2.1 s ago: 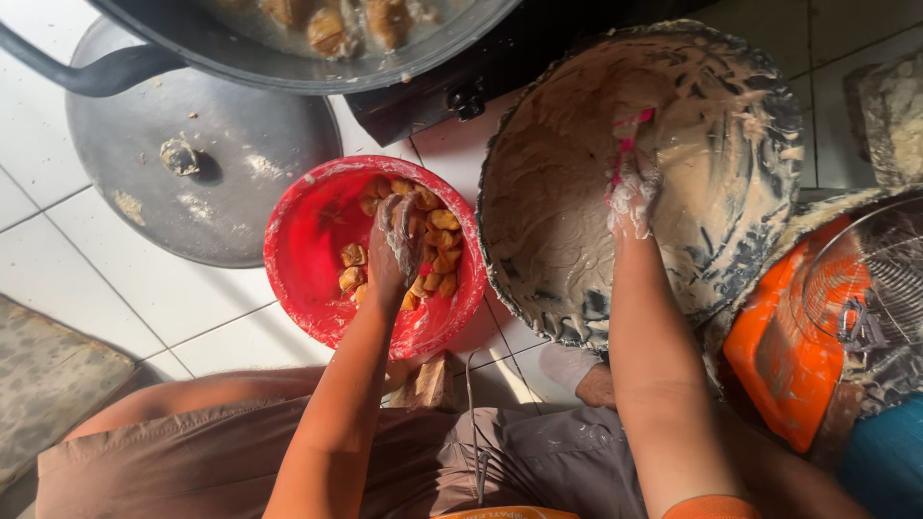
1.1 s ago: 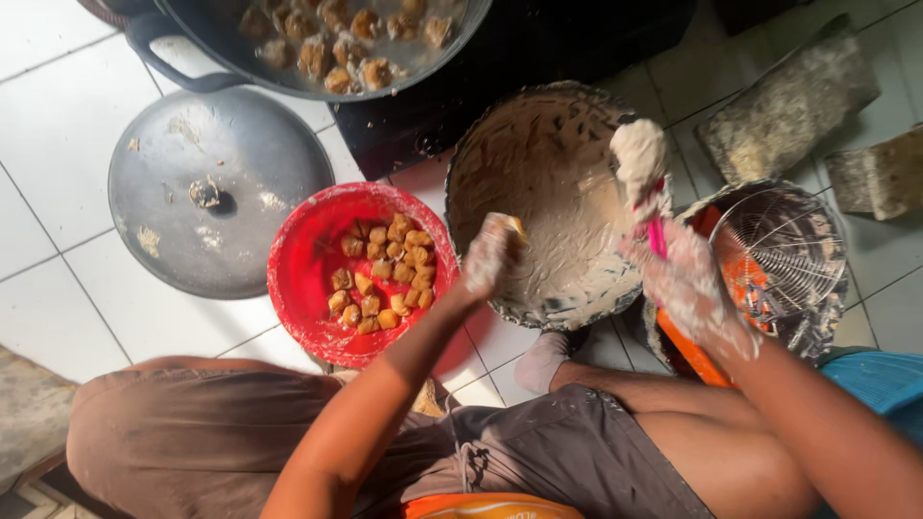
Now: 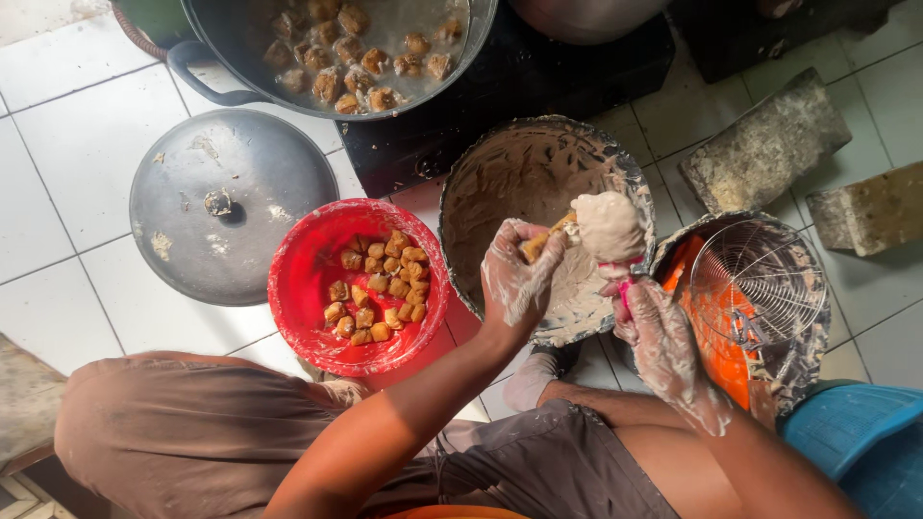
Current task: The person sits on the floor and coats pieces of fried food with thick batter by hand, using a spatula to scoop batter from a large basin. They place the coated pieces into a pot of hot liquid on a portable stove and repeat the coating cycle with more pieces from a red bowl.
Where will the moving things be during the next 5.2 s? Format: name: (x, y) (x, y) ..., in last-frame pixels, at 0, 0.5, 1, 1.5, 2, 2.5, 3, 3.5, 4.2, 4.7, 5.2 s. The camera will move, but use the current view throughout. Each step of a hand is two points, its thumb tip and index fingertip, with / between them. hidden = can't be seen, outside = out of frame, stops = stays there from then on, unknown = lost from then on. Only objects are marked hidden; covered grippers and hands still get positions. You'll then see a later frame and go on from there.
pink plastic spatula: (617, 265) (651, 259) (624, 293) (617, 281) (655, 286) (598, 269) (630, 270) (635, 287) (605, 264) (555, 276) (578, 264)
golden fried tofu piece: (539, 244) (564, 241) (544, 247) (562, 251) (547, 250) (529, 232) (528, 245) (450, 100) (380, 94) hidden hidden
left hand: (561, 233)/(548, 239) (570, 260)/(582, 212) (560, 275)/(568, 218) (569, 284)/(573, 225) (558, 278)/(551, 229) (544, 255)/(528, 215) (556, 272)/(544, 224) (463, 123)/(469, 81) (370, 162)/(369, 107) (385, 350)/(373, 309) (364, 337)/(355, 311)
right hand: (636, 288)/(610, 294) (655, 286)/(659, 273) (633, 314)/(632, 303) (627, 302)/(614, 295) (662, 304)/(645, 299) (613, 294)/(588, 307) (652, 303)/(657, 284) (667, 318)/(665, 317) (630, 303)/(621, 284) (549, 268)/(544, 276) (580, 253)/(573, 259)

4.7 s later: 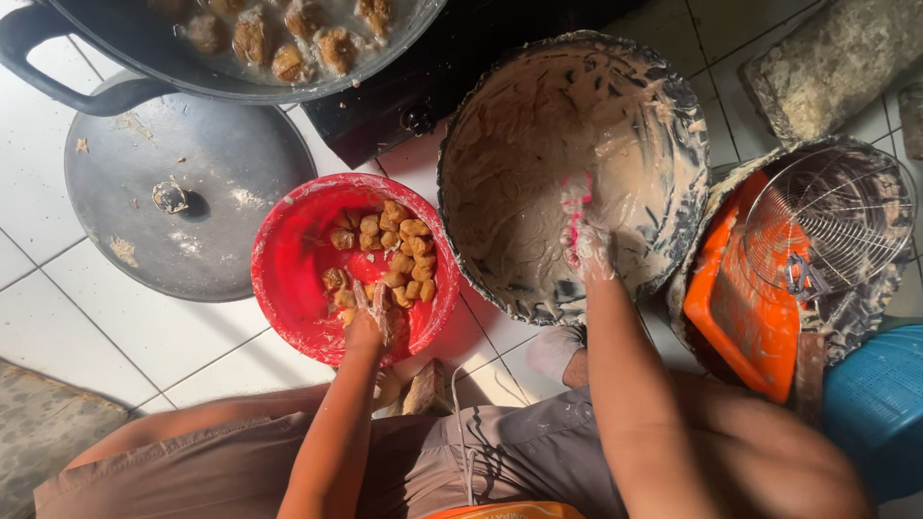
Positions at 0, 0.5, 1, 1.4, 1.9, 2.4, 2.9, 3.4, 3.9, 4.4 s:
pink plastic spatula: (577, 219) (603, 202) (603, 177) (623, 140) (574, 209) (595, 215) (610, 172) (663, 194) (703, 226) (690, 247)
golden fried tofu piece: hidden hidden hidden hidden hidden hidden hidden (560, 236) (606, 252) (664, 275)
left hand: (397, 316)/(377, 274) (373, 307)/(358, 278) (359, 290)/(349, 272) (388, 260)/(383, 252) (382, 281)/(369, 263) (369, 295)/(368, 277) (411, 272)/(400, 273) (556, 239)/(536, 225) (598, 242)/(599, 245) (673, 292)/(683, 234)
right hand: (570, 210)/(564, 220) (606, 188)/(597, 196) (604, 188)/(596, 185) (631, 162)/(619, 164) (572, 204)/(564, 206) (600, 193)/(588, 201) (611, 183)/(602, 185) (650, 249)/(658, 235) (699, 276)/(691, 272) (685, 291)/(675, 276)

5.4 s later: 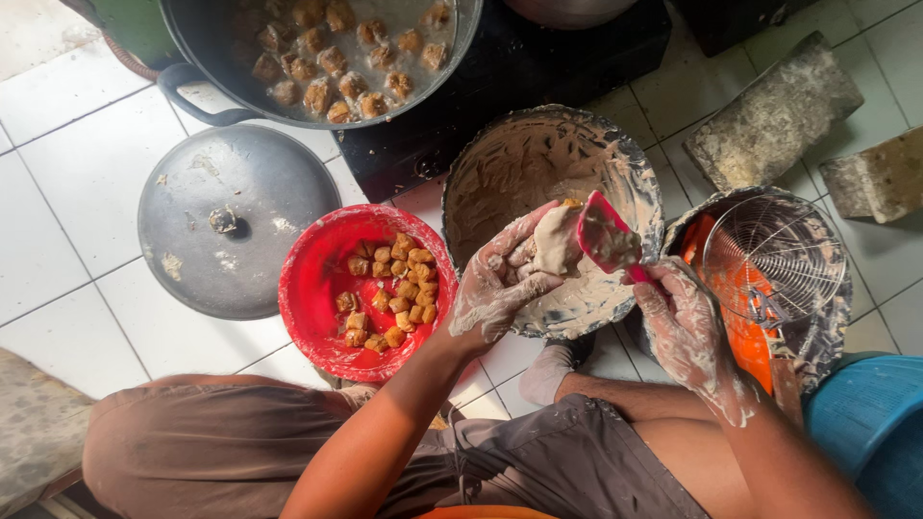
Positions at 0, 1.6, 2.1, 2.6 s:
pink plastic spatula: (620, 255) (588, 276) (602, 274) (639, 252)
golden fried tofu piece: (560, 236) (441, 228) hidden hidden
left hand: (559, 287)/(557, 210) (453, 241)/(441, 201) unknown
right hand: (638, 287)/(628, 280) (625, 304)/(625, 293) (637, 304)/(637, 297) (667, 263)/(657, 278)

